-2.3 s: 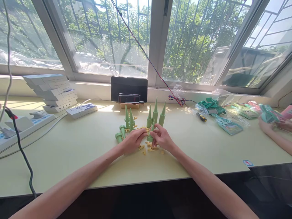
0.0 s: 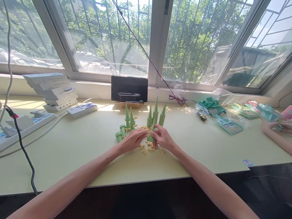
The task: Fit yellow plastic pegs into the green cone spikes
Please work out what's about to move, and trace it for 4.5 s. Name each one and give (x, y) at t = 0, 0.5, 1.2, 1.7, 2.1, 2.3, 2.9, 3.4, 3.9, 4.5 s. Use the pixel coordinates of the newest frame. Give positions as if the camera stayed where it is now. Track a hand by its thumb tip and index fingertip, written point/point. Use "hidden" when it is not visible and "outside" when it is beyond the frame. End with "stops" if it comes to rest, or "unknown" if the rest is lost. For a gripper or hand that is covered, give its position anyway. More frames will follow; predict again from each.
green cone spike: (151, 133) (151, 132) (150, 130) (149, 129) (146, 127) (147, 127) (147, 127) (147, 126) (145, 126) (144, 128)
left hand: (147, 135)/(142, 140) (147, 133)/(142, 139) (148, 132)/(148, 131) (149, 131)/(148, 134) (148, 130)/(146, 132) (148, 130)/(146, 131) (146, 128)/(145, 134) (147, 129)/(145, 132) (148, 130)/(144, 131) (147, 131)/(145, 124)
right hand: (150, 132)/(151, 132) (150, 132)/(151, 131) (150, 130)/(146, 131) (149, 130)/(147, 128) (150, 129)/(147, 128) (148, 134)/(147, 128) (148, 133)/(148, 129) (148, 133)/(148, 128) (152, 128)/(152, 132) (153, 127)/(154, 132)

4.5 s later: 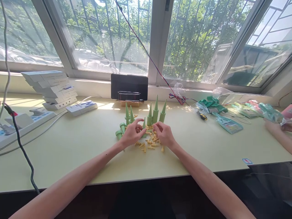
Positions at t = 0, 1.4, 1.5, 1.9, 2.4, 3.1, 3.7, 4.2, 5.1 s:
green cone spike: (144, 127) (145, 135) stops
left hand: (147, 130)/(145, 122) (145, 127)/(144, 132) (146, 128)/(144, 132) (146, 128)/(144, 132) (149, 135)/(150, 135) (149, 135)/(150, 134) (146, 130)/(148, 131) (146, 128)/(146, 130) (147, 135)/(145, 136)
right hand: (153, 125)/(154, 130) (150, 135)/(148, 136) (151, 135)/(149, 136) (151, 132)/(151, 133) (151, 129)/(150, 128) (150, 129)/(150, 131) (150, 129)/(149, 130) (152, 127)/(152, 129) (153, 125)/(153, 128)

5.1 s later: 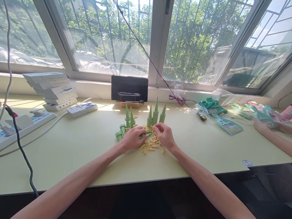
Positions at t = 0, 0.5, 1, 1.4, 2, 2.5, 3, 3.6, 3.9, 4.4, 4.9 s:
green cone spike: (146, 135) (146, 135) (146, 132) (145, 124) (142, 122) (142, 123) (144, 124) (144, 125) (145, 126) stops
left hand: (147, 136)/(145, 138) (148, 137)/(145, 138) (147, 133)/(146, 132) (145, 126)/(145, 125) (143, 124)/(140, 127) (144, 125)/(141, 128) (145, 127)/(142, 129) (146, 128)/(142, 130) (146, 129)/(143, 131) (146, 130)/(146, 129) (146, 130)/(146, 130)
right hand: (154, 127)/(154, 130) (154, 127)/(154, 130) (158, 124)/(157, 126) (156, 126)/(156, 128) (153, 129)/(152, 130) (152, 130)/(152, 131) (150, 130)/(150, 130) (150, 130)/(149, 131) (150, 130)/(149, 131) (151, 129)/(151, 136) (149, 131)/(153, 139)

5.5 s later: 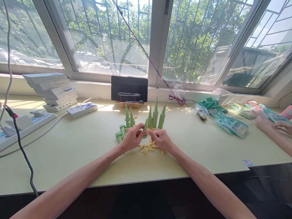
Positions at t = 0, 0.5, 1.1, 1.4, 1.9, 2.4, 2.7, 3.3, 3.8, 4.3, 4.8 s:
right hand: (149, 131)/(156, 142) (148, 132)/(150, 133) (150, 130)/(153, 138) (149, 131)/(151, 135) (149, 132)/(154, 138) (150, 130)/(155, 140) (149, 131)/(150, 136) (149, 132)/(157, 139) (150, 131)/(155, 140) (148, 133)/(157, 139) (149, 133)/(158, 139)

